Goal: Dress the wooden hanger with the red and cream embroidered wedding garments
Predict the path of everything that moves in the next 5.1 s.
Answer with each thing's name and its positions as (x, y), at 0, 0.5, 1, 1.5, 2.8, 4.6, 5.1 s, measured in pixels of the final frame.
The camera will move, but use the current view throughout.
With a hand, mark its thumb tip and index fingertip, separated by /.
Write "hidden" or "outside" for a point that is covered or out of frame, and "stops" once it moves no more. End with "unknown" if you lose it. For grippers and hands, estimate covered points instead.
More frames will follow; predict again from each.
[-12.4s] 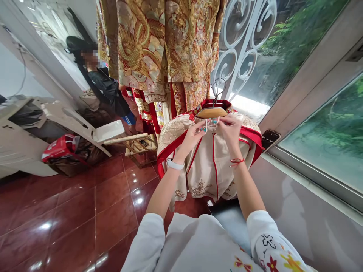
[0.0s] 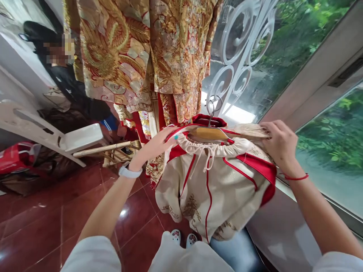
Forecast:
cream and gold embroidered jacket with red trim: (238, 136) (162, 162) (166, 171) (227, 171) (201, 162) (201, 159) (202, 162)
left hand: (174, 132)/(177, 130) (165, 150)/(163, 139) (169, 154)/(164, 144) (165, 159)/(158, 156) (179, 196)/(176, 182) (153, 200)/(154, 197) unknown
right hand: (261, 134)/(255, 127) (271, 146)/(267, 143) (270, 160)/(265, 154) (228, 186)/(229, 171) (214, 207)/(219, 189) (224, 208)/(227, 208) unknown

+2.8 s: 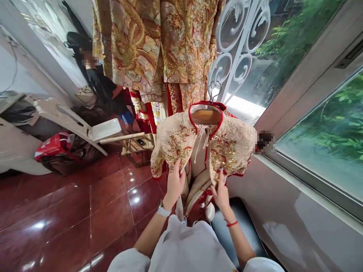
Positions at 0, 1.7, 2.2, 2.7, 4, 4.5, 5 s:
left hand: (182, 170)/(180, 159) (162, 180)/(162, 177) unknown
right hand: (213, 185)/(219, 171) (225, 190)/(228, 191) unknown

